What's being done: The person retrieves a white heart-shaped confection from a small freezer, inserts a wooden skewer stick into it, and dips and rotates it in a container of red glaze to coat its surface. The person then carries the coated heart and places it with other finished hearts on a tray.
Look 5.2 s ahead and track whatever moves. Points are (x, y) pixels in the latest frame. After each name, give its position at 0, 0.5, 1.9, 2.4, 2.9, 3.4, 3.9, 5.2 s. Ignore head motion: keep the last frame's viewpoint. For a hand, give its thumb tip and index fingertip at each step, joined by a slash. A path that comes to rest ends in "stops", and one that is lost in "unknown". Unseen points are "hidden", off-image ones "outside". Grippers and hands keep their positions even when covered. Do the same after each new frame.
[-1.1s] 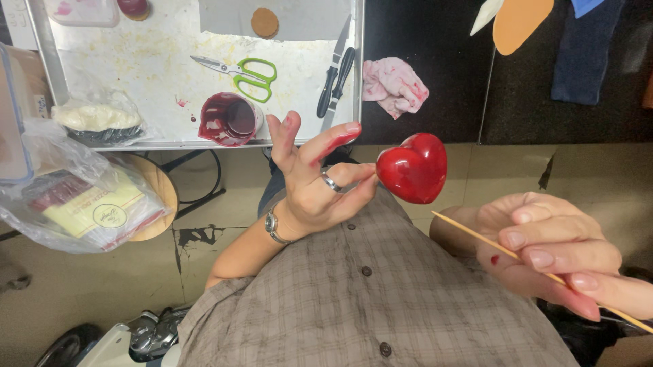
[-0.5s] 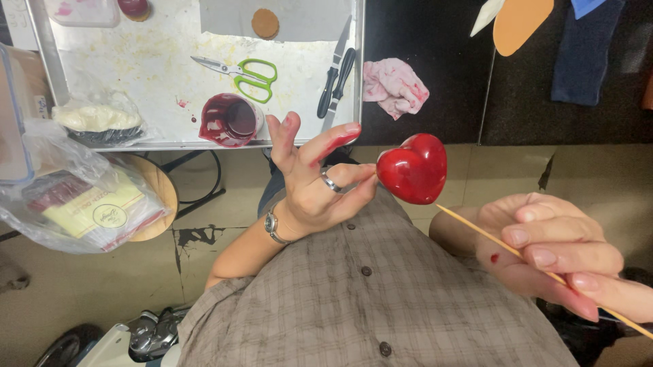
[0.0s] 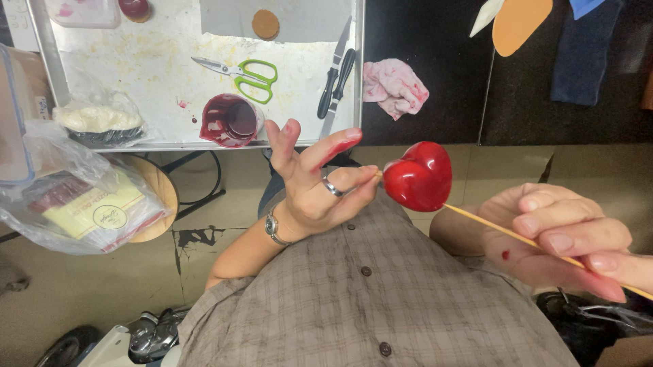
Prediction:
red glazed heart on a stick: (419, 178) (416, 189) (403, 176) (405, 177) (404, 176) (405, 177) (403, 177) (399, 175)
long wooden skewer: (553, 253) (559, 266) (528, 250) (526, 264) (533, 265) (536, 264) (531, 266) (528, 274)
left hand: (373, 170)/(368, 175) (370, 173)/(366, 179) (372, 190)/(363, 193) (372, 188)/(362, 192) (371, 187)/(361, 192) (371, 187)/(361, 191) (370, 189)/(361, 194) (372, 193)/(357, 199)
right hand: (608, 305)/(570, 245) (608, 318)/(587, 261) (557, 274)/(550, 245) (558, 295)/(551, 261) (561, 296)/(556, 260) (569, 298)/(561, 261) (562, 298)/(558, 264) (561, 306)/(557, 271)

